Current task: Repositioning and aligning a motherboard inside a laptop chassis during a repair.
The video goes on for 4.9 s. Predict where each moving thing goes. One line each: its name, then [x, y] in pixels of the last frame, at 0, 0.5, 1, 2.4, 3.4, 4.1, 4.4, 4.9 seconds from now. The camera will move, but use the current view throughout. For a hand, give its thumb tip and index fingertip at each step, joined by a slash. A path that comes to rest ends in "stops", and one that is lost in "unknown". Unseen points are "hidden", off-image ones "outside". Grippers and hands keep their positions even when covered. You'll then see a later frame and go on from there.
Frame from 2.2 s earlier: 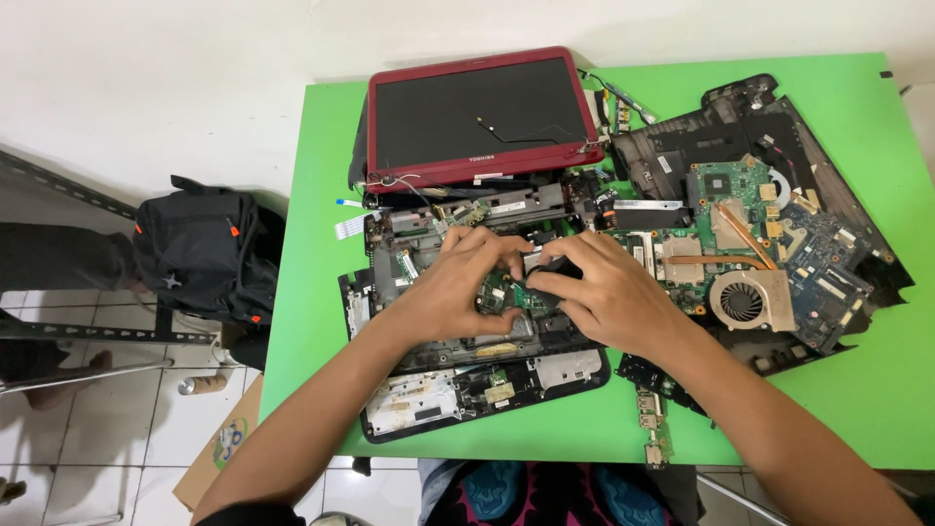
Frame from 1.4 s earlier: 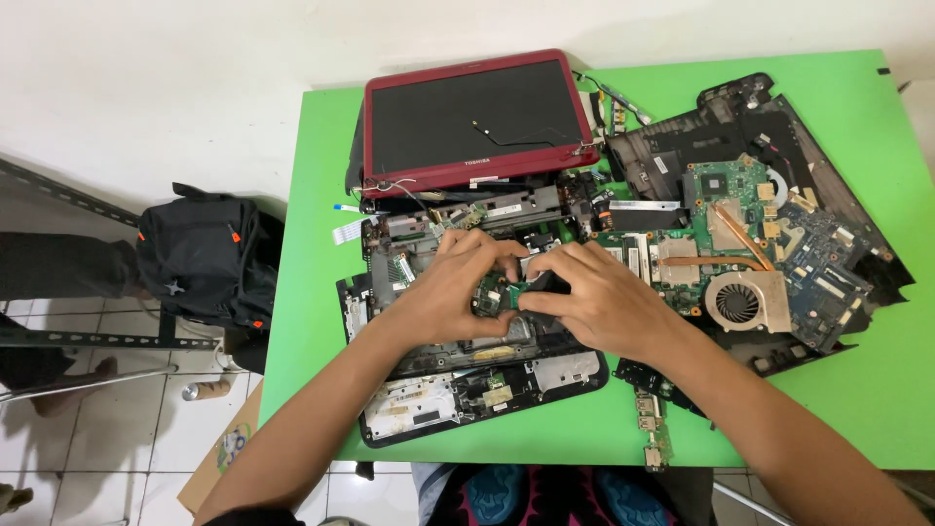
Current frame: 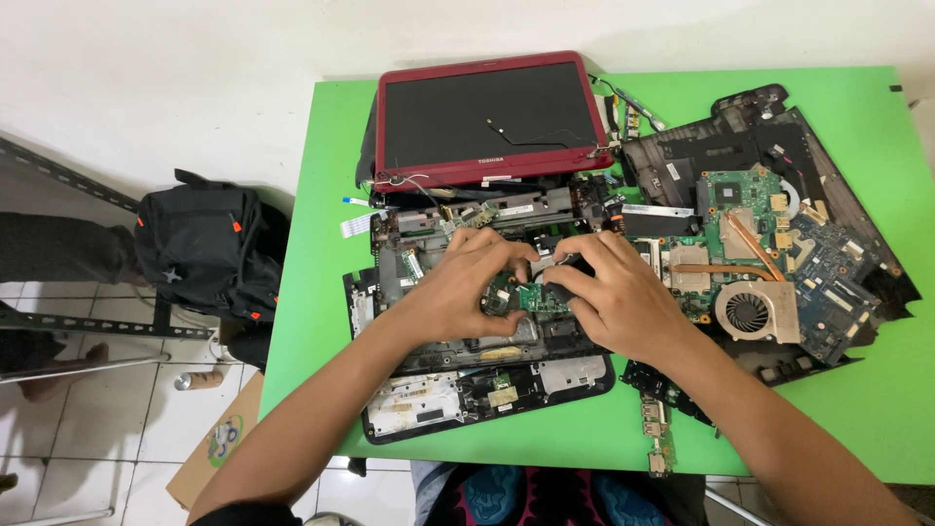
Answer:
small black brush: [573, 270] [570, 274] [567, 275] [569, 278] [574, 285] [577, 277] [579, 276] [593, 268]
right hand: [577, 286]/[551, 282] [574, 292]/[551, 289] [578, 290]/[546, 287] [579, 296]/[543, 300] [567, 309]/[548, 308] [567, 301]/[550, 294] [567, 301]/[557, 298] [576, 283]/[564, 280]

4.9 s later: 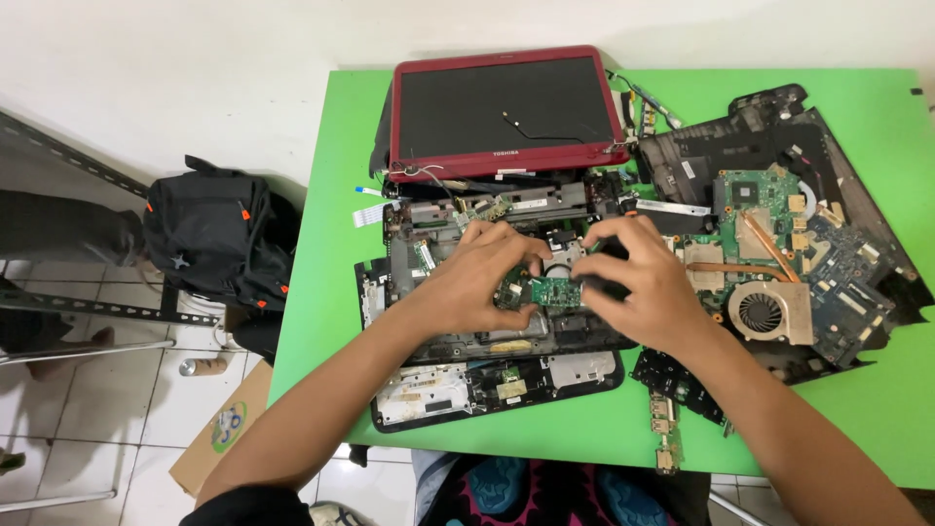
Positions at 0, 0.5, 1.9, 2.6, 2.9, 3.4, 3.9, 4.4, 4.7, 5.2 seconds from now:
small black brush: [606, 263] [604, 264] [602, 282] [610, 279] [606, 283] [610, 267] [619, 275] [617, 283] [627, 263] [614, 294]
left hand: [531, 311]/[546, 263] [548, 317]/[553, 281] [552, 307]/[547, 289] [549, 308]/[546, 287] [547, 308]/[546, 287] [545, 306]/[547, 286] [541, 308]/[552, 281] [566, 314]/[562, 275] [578, 324]/[557, 281] [565, 311]/[560, 281]
right hand: [588, 277]/[577, 274] [590, 273]/[574, 270] [588, 308]/[576, 302] [595, 305]/[582, 299] [591, 304]/[582, 299] [600, 285]/[584, 280] [609, 282]/[590, 259] [597, 287]/[598, 275] [611, 266]/[609, 243] [596, 296]/[594, 285]

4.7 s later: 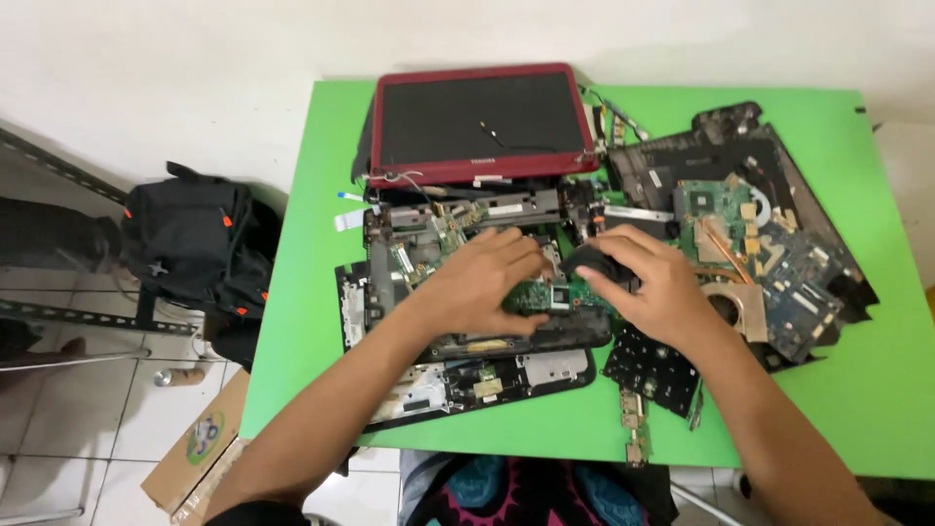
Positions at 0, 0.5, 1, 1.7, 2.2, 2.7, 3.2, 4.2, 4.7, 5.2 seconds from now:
small black brush: [599, 267] [587, 297] [583, 303] [589, 288] [598, 286] [596, 292] [580, 312] [588, 302] [596, 296] [600, 300]
left hand: [552, 326]/[533, 284] [541, 314]/[536, 285] [539, 313]/[535, 286] [540, 314]/[540, 286] [540, 314]/[548, 288] [542, 314]/[543, 285] [540, 321]/[539, 288] [535, 321]/[548, 272] stops
right hand: [584, 271]/[582, 248] [570, 299]/[568, 289] [560, 306]/[560, 294] [568, 285]/[570, 273] [573, 280]/[568, 270] [572, 288]/[567, 278] [560, 311]/[558, 305] [567, 304]/[561, 296] [573, 293]/[567, 286] [578, 298]/[575, 291]

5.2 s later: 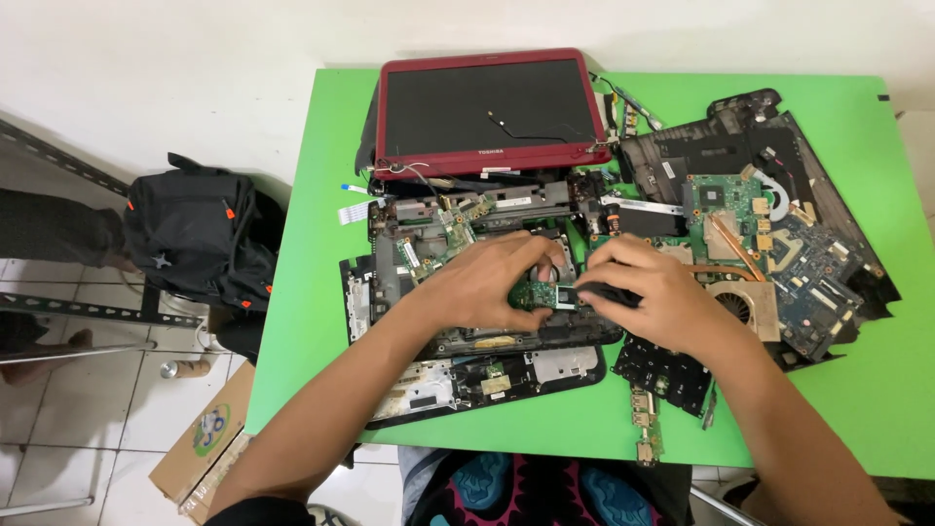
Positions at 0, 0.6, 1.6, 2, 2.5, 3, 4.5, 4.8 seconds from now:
small black brush: [609, 295] [618, 286] [627, 279] [627, 287] [626, 284] [625, 289] [618, 309] [600, 314]
right hand: [587, 294]/[584, 286] [596, 285]/[595, 279] [603, 279]/[601, 269] [604, 291]/[603, 280] [606, 287]/[603, 278] [603, 292]/[600, 282] [599, 311]/[595, 307] [584, 313]/[578, 307]

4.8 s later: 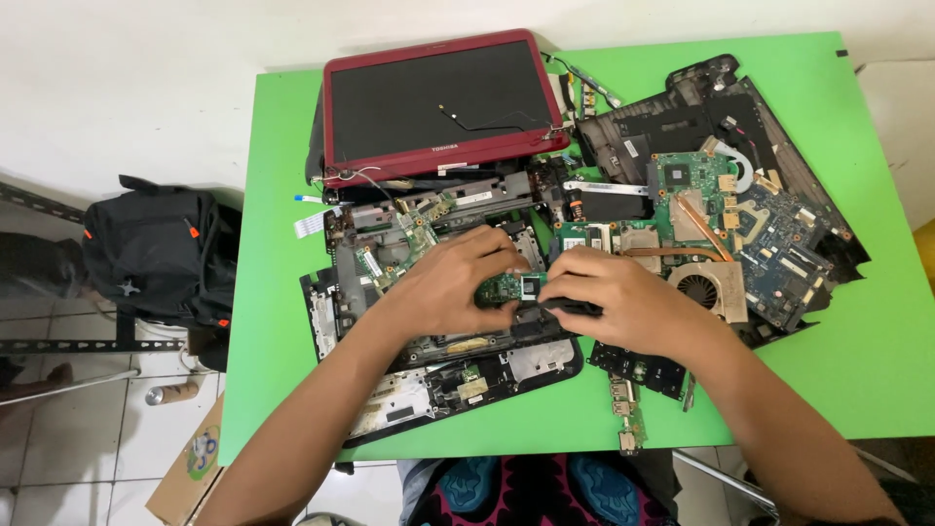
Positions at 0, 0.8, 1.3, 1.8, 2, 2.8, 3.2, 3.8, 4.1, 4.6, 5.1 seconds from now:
small black brush: [571, 307] [597, 300] [577, 306] [589, 292] [591, 252] [595, 240] [600, 234] [586, 243] [577, 266] [582, 274] [589, 264]
left hand: [514, 306]/[519, 276] [513, 306]/[518, 276] [514, 305]/[518, 277] [510, 307]/[522, 278] [512, 305]/[526, 280] [533, 298]/[529, 277] [537, 269]/[559, 264] [546, 299]/[532, 284] stops
right hand: [555, 307]/[548, 302] [574, 304]/[574, 304] [557, 311]/[557, 305] [565, 293]/[569, 288] [572, 253]/[568, 243] [578, 232]/[569, 220] [581, 223]/[577, 211] [565, 242]/[555, 230] [569, 272]/[556, 253] [575, 283]/[560, 270] [579, 265]/[566, 253]

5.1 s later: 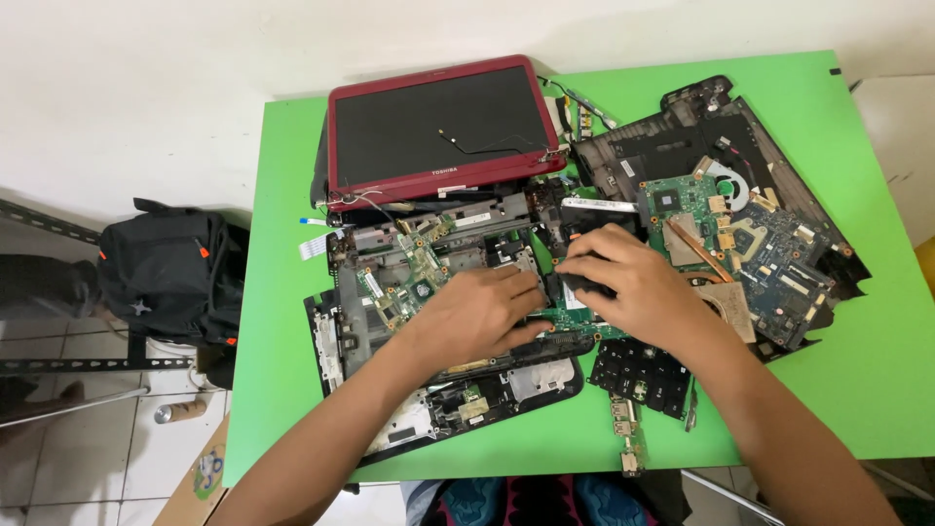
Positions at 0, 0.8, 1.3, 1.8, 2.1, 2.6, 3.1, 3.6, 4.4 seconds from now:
small black brush: [587, 283] [591, 312] [592, 300] [577, 275] [592, 245] [615, 228] [621, 242] [617, 277] [623, 286]
left hand: [546, 325]/[534, 307] [538, 353]/[537, 315] [534, 341]/[536, 318] stops
right hand: [578, 285]/[565, 273] [573, 316]/[566, 312] [576, 303]/[571, 295] [565, 266]/[559, 258] [574, 238]/[567, 220] [597, 232]/[600, 197] [609, 245]/[598, 221] [599, 276]/[590, 271] [605, 285]/[599, 280]

